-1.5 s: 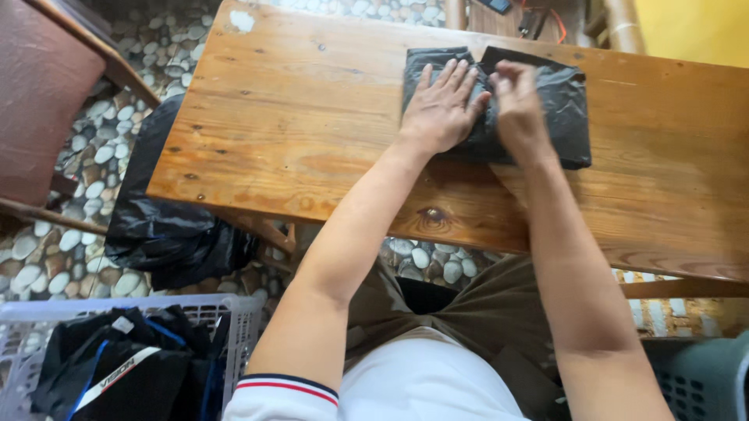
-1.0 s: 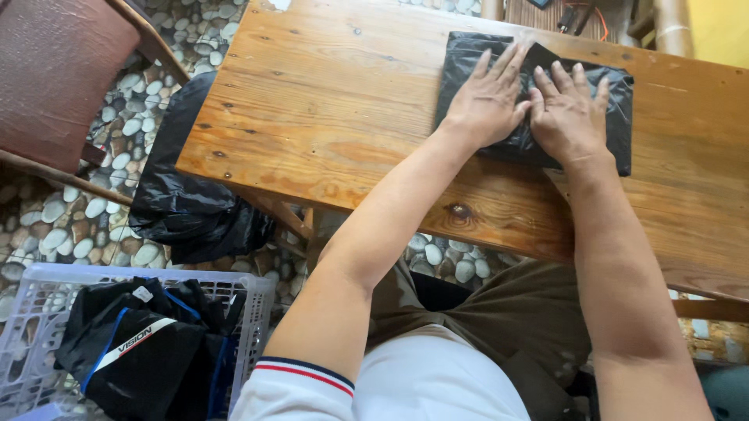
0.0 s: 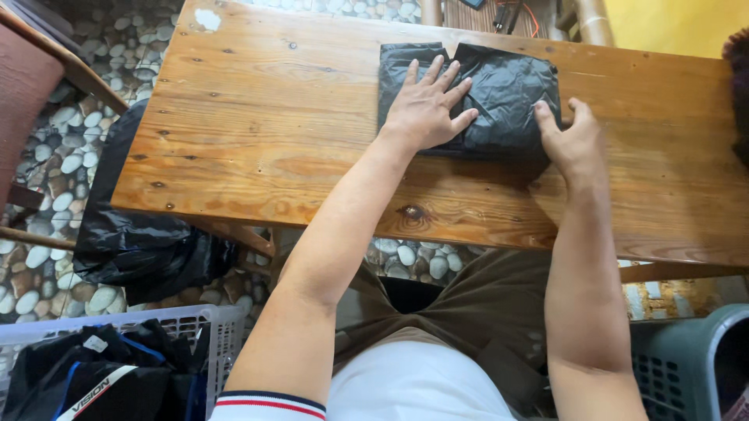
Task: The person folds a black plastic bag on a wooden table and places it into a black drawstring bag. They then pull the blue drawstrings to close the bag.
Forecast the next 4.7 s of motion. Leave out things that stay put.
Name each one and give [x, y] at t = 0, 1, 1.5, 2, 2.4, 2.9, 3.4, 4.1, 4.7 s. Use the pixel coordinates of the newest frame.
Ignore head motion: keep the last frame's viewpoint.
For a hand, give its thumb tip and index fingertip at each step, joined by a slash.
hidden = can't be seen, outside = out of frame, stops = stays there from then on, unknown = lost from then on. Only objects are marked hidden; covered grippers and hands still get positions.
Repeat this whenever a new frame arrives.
folded black plastic bag: [474, 101] [483, 91] [485, 75] [434, 78] [425, 82] [422, 85] [453, 74] [498, 62] [500, 52]
left hand: [478, 112]/[472, 77] [478, 110]/[470, 74] [470, 96]/[457, 58] [422, 35]/[449, 34] [425, 48]/[391, 35] [418, 50]/[391, 41] [437, 53]/[412, 18] [460, 62]/[444, 68] [473, 68]/[460, 69]
right hand: [540, 104]/[572, 101] [489, 114]/[502, 111] [465, 117]/[482, 102] [457, 136]/[467, 76] [447, 144]/[442, 80] [434, 154]/[435, 82] [474, 83]/[470, 78] [504, 83]/[513, 67] [516, 75]/[546, 52]

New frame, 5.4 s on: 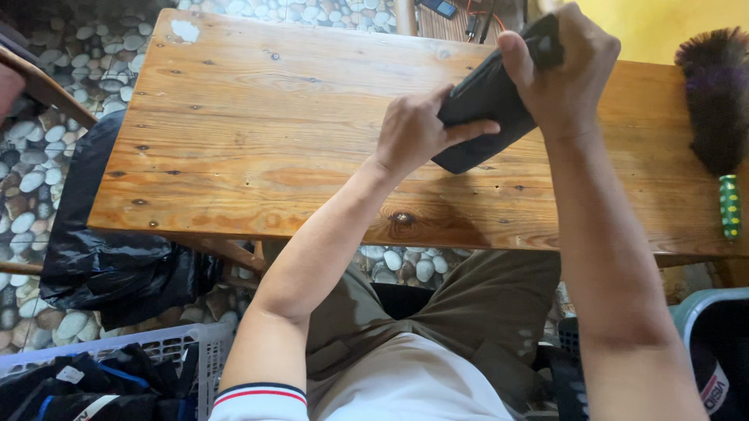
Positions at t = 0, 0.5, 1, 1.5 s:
folded black plastic bag: [496, 101] [465, 134] [457, 120] [434, 129]
left hand: [491, 129]/[456, 103] [498, 131]/[470, 65] [436, 106]/[417, 86] [409, 114]/[386, 104]
right hand: [501, 35]/[546, 45] [479, 50]/[495, 75] [491, 51]/[494, 91] [425, 66]/[451, 95]

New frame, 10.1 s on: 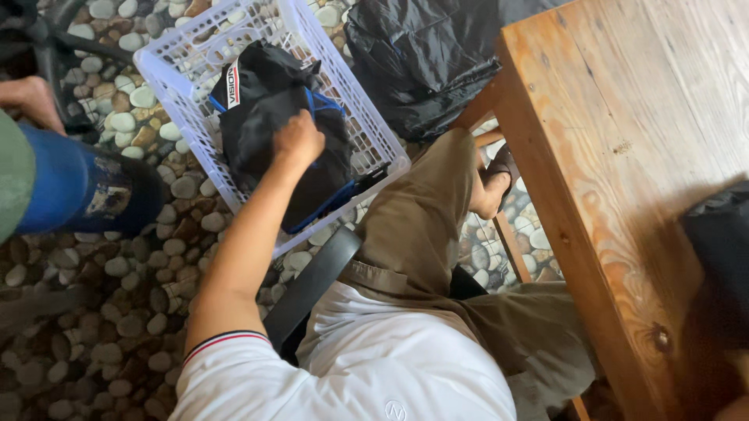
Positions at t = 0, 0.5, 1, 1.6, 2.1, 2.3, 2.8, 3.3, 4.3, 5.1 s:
black pouch with blue trim: [298, 152] [333, 151] outside outside outside outside [710, 192] outside outside outside
left hand: [311, 133]/[305, 122] [369, 72]/[359, 70] outside outside outside outside outside outside outside outside

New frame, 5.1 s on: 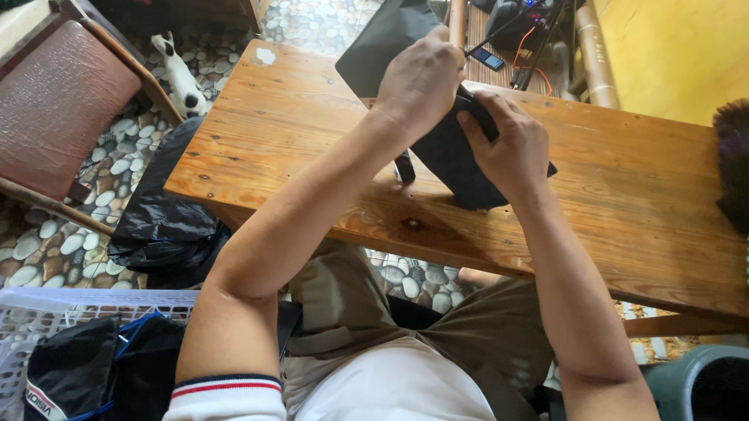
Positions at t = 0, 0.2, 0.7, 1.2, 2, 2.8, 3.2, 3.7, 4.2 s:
folded black plastic bag: [468, 154] [469, 158] [468, 161] [463, 148] [468, 159] [465, 174] [465, 174] hidden hidden
black pouch with blue trim: [386, 58] [391, 51] [398, 54] [441, 53] [468, 72] [493, 91] [495, 102] [485, 131] [486, 135]
left hand: [464, 71]/[454, 73] [444, 89]/[450, 81] [483, 109]/[491, 83] [415, 94]/[415, 76] [452, 142]/[432, 101] [451, 160]/[432, 99] [448, 171]/[438, 118] [444, 190]/[438, 131] [455, 176]/[442, 141]
right hand: [463, 115]/[473, 95] [466, 111]/[472, 91] [485, 112]/[487, 80] [494, 103]/[508, 88] [526, 106]/[535, 99] [500, 148]/[515, 112] [496, 169]/[509, 137] [482, 189]/[496, 160] [482, 175]/[496, 149]

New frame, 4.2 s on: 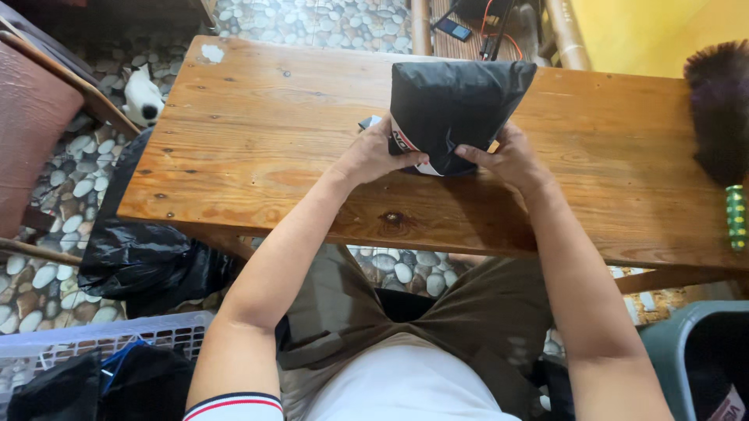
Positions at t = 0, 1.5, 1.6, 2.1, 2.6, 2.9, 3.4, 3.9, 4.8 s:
black pouch with blue trim: [454, 115] [463, 50] [453, 64] [446, 72] [435, 81] [438, 82] [434, 89] [451, 65] [435, 56]
left hand: [427, 163]/[409, 126] [437, 95]/[419, 72] [431, 103]/[411, 84] [477, 51]/outside [497, 49]/[459, 27] [501, 38]/[470, 24] [506, 39]/outside [448, 82]/[435, 73] [441, 76]/[423, 63]
right hand: [456, 157]/[468, 128] [459, 89]/[468, 65] [456, 95]/[464, 74] [453, 98]/[455, 77] [446, 104]/[449, 93] [446, 104]/[448, 91] [447, 106]/[447, 90] [456, 86]/[472, 87] [446, 94]/[464, 85]

